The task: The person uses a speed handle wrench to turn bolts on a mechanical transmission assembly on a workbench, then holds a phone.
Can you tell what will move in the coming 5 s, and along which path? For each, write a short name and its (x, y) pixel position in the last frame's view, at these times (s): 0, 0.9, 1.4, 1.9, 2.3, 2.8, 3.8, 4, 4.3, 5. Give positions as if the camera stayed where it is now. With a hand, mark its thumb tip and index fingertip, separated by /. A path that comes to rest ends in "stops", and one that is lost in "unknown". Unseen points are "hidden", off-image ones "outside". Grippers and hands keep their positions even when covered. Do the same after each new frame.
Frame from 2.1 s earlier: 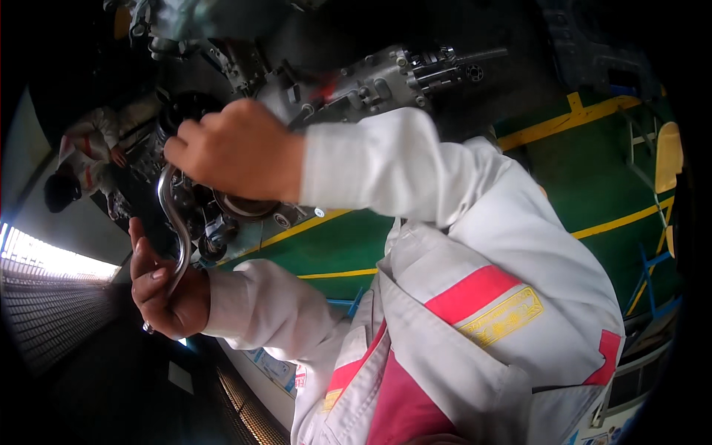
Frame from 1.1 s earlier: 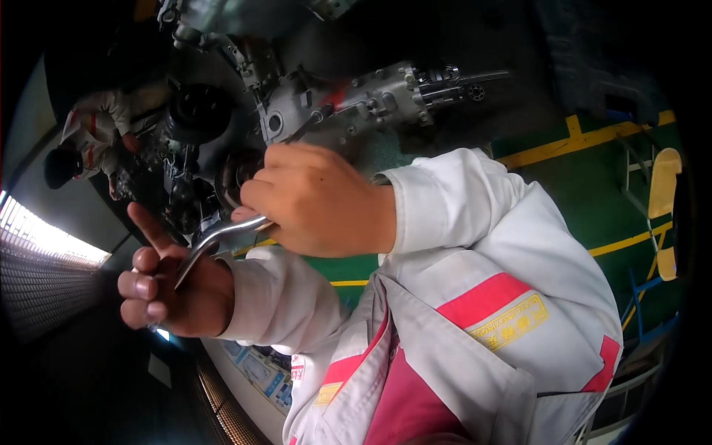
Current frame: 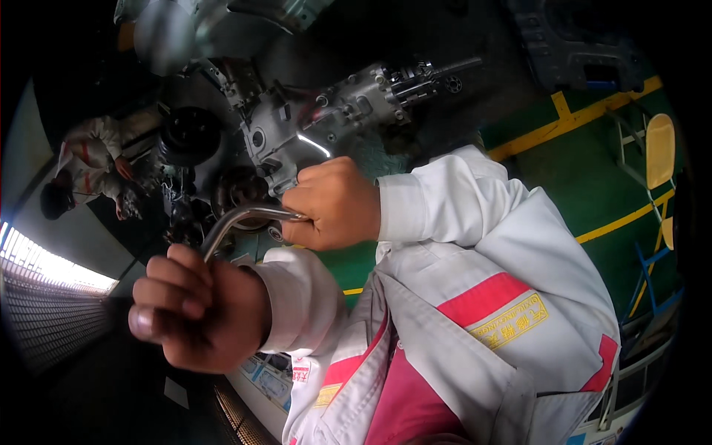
chrome speed handle wrench: (284, 215) (279, 197) (276, 202) (265, 185) (263, 233) (251, 228) (235, 220) (236, 110) (206, 153) (211, 159)
left hand: (170, 336)/(178, 329) outside (177, 405)/(131, 344) (120, 266)/(155, 204) (112, 225)/(147, 151) (145, 154)/(157, 131) (157, 193)/(164, 206) (184, 178)/(187, 202) (191, 191)/(194, 213) (198, 205)/(208, 214)
right hand: (292, 226)/(314, 217) (269, 212)/(291, 213) (262, 223)/(282, 223) (265, 163)/(290, 158) (373, 177)/(364, 156) (505, 198)/(512, 199) (509, 160)/(512, 150) (510, 151)/(510, 140) (547, 152)/(545, 142) unknown

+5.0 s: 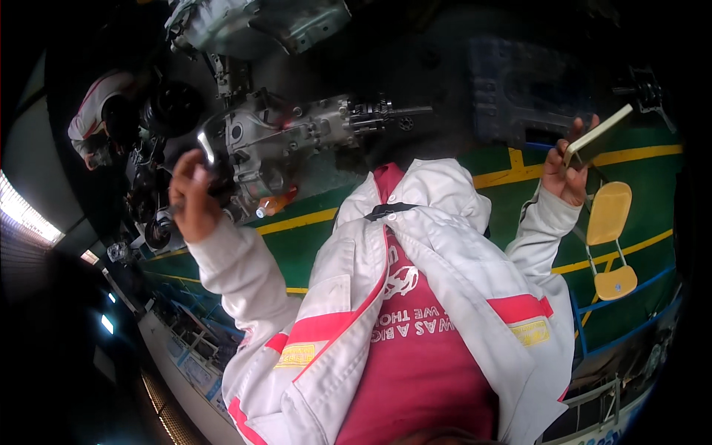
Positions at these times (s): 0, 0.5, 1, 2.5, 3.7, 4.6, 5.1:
chrome speed handle wrench: (206, 145) (210, 176) (243, 152) (224, 123) (250, 187) (271, 194) (272, 202)
smartphone in pale case: (597, 135) (599, 139) (564, 116) (543, 124) (531, 152) (524, 152) (524, 159)
left hand: (188, 174)/(193, 183) (197, 170)/(197, 174) (156, 198)/(169, 205) (155, 161)/(161, 173) (172, 151)/(172, 169) (141, 201)/(171, 196) (141, 210)/(172, 219)
right hand: (574, 179)/(586, 129) (626, 174)/(606, 118) (586, 150)/(565, 94) (577, 143)/(537, 101) (564, 160)/(524, 128) (521, 192)/(520, 133) (553, 185)/(523, 138)

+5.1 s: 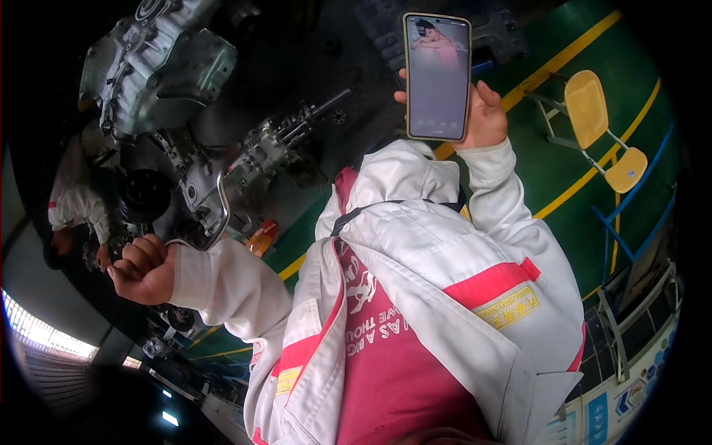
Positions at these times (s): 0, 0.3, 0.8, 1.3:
smartphone in pale case: (437, 77) (450, 90) (457, 124) hidden
left hand: (110, 272)/(138, 275) (112, 279)/(142, 284) (118, 279)/(146, 278) (115, 254)/(146, 255)
right hand: (483, 82)/(427, 59) (496, 85)/(433, 76) (474, 108)/(443, 113) (450, 211)/(454, 196)

